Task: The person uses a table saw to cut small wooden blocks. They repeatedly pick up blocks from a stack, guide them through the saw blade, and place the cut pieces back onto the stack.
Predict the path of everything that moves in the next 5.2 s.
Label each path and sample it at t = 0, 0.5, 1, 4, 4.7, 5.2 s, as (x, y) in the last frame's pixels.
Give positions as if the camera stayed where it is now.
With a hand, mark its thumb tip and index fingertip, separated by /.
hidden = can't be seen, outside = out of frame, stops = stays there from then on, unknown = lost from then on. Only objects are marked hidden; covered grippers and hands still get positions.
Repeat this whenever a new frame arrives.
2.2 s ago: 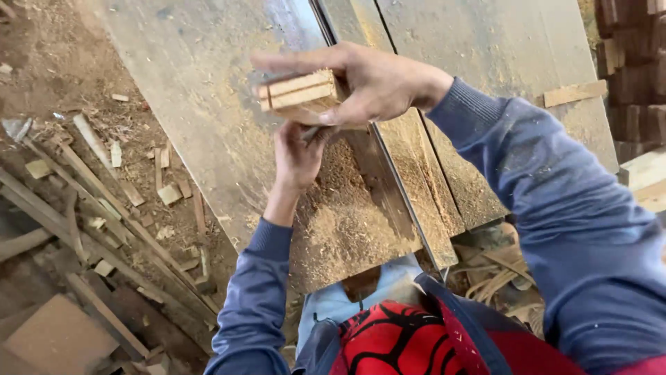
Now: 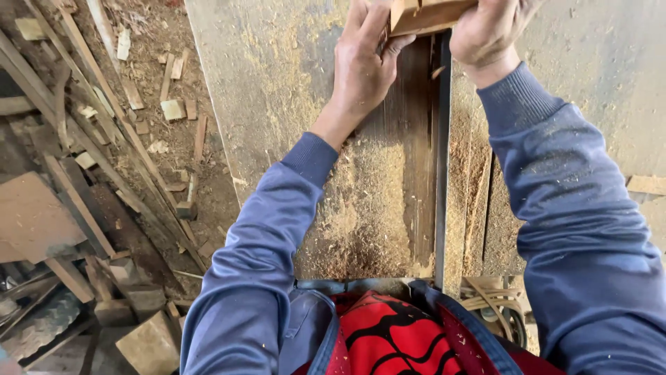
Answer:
tan slotted wooden block: (429, 15) outside (408, 65) outside outside outside
left hand: (408, 31)/(394, 13) outside (408, 128)/(403, 72) (419, 26)/(409, 1) outside outside

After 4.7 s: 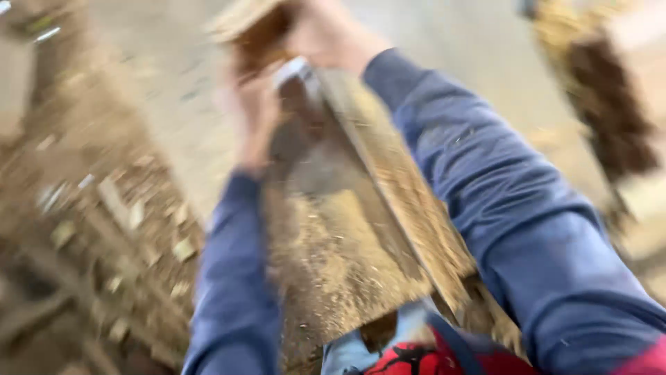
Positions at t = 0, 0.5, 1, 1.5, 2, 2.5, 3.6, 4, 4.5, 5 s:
tan slotted wooden block: (255, 29) outside (609, 374) outside outside outside outside outside outside hidden
left hand: (286, 67)/(269, 45) outside outside/(566, 369) outside outside (642, 284)/outside outside outside outside outside
right hand: (277, 65)/(269, 48) outside outside outside outside outside outside outside outside outside

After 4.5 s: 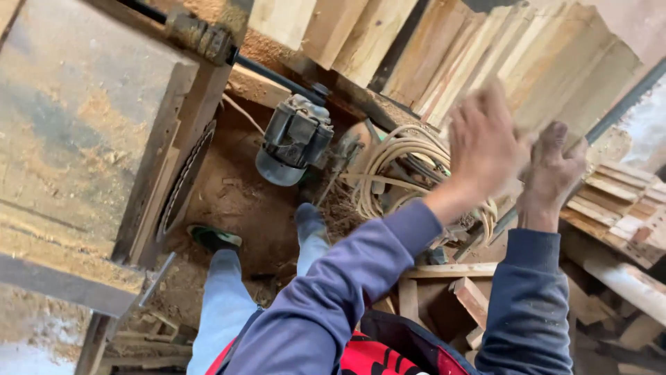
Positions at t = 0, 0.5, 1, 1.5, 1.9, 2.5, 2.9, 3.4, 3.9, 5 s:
bunch of wooden blocks: (567, 78) (569, 114) (549, 119) (552, 122) (577, 117) (460, 92) (584, 154) (520, 120) (560, 111) (538, 106)
reddish-brown wooden block: (458, 65) (446, 61) (444, 68) (469, 69) (469, 69) hidden hidden hidden hidden hidden
light brown wooden block: hidden hidden hidden hidden hidden (479, 56) (469, 67) (506, 66) hidden hidden
light brown wooden block: hidden hidden hidden hidden hidden hidden hidden (498, 108) (458, 61) (457, 67)
left hand: (527, 129)/(502, 86) (473, 59)/(424, 12) (450, 57)/(418, 33) (540, 136)/(526, 92) (608, 150)/(567, 106) (490, 113)/(467, 103) (472, 57)/(456, 4) (520, 123)/(477, 78) (474, 39)/(463, 0) (443, 67)/(436, 36)
right hand: (562, 127)/(555, 143) (574, 123)/(567, 136) (574, 121)/(586, 132) (582, 126)/(570, 135) (606, 132)/(594, 147) (451, 159)/(492, 127) (571, 193)/(584, 170) (508, 179)/(547, 141) (521, 139)/(591, 125) (552, 144)/(592, 143)

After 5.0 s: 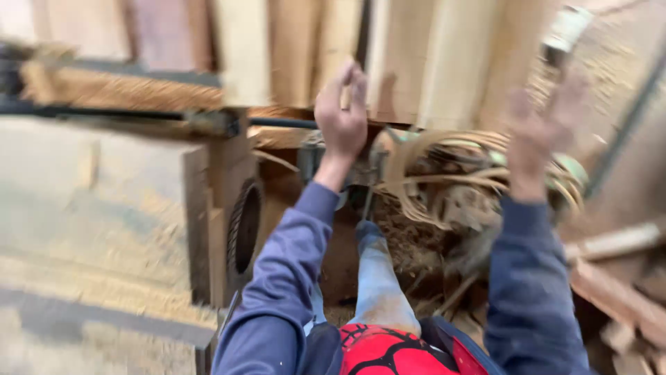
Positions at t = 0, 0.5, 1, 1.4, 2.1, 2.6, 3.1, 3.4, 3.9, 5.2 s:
pale yellow wooden block: (245, 52) (243, 94) outside outside outside outside outside outside outside outside
left hand: (360, 81)/(342, 60) (289, 136)/(249, 123) outside outside outside outside (50, 362)/(33, 372) (40, 354)/(21, 366) (9, 354)/outside outside
right hand: (532, 95)/(576, 77) (379, 216)/(390, 186) (231, 338)/(225, 307) outside outside outside outside (18, 303)/outside (11, 292)/outside outside

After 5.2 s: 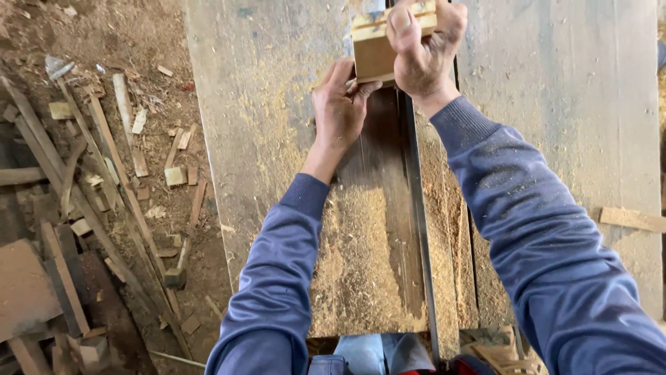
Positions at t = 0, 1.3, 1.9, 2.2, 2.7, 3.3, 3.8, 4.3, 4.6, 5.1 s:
pale yellow wooden block: (387, 44) (397, 172) (398, 122) (396, 100) (390, 74) (388, 26) outside (443, 227) (462, 287) (397, 257)
left hand: (379, 81)/(366, 64) (383, 188)/(368, 175) (390, 144)/(372, 126) (389, 125)/(369, 105) (388, 105)/(368, 92) (385, 65)/(367, 48) (368, 18)/(354, 11) (411, 311)/(348, 206) (435, 344)/(396, 261) (384, 251)/(377, 227)
right hand: (401, 10)/(402, 39) (413, 186)/(400, 165) (433, 139)/(419, 98) (429, 113)/(413, 76) (428, 94)/(421, 65) (422, 44)/(410, 3) outside (441, 212)/(426, 175) (468, 316)/(457, 285) (417, 351)/(370, 284)

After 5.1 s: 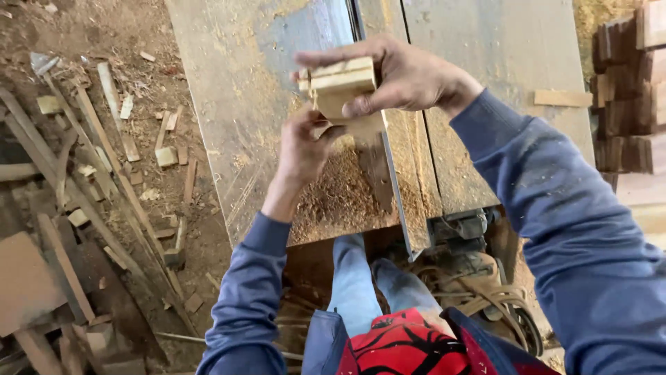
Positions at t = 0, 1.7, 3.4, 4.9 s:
pale yellow wooden block: (341, 92) (340, 14) outside outside
left hand: (343, 124)/(334, 101) (334, 31)/(322, 17) (308, 28)/(303, 9) (335, 11)/(322, 1)
right hand: (347, 115)/(301, 51) outside (382, 2)/(324, 6) outside

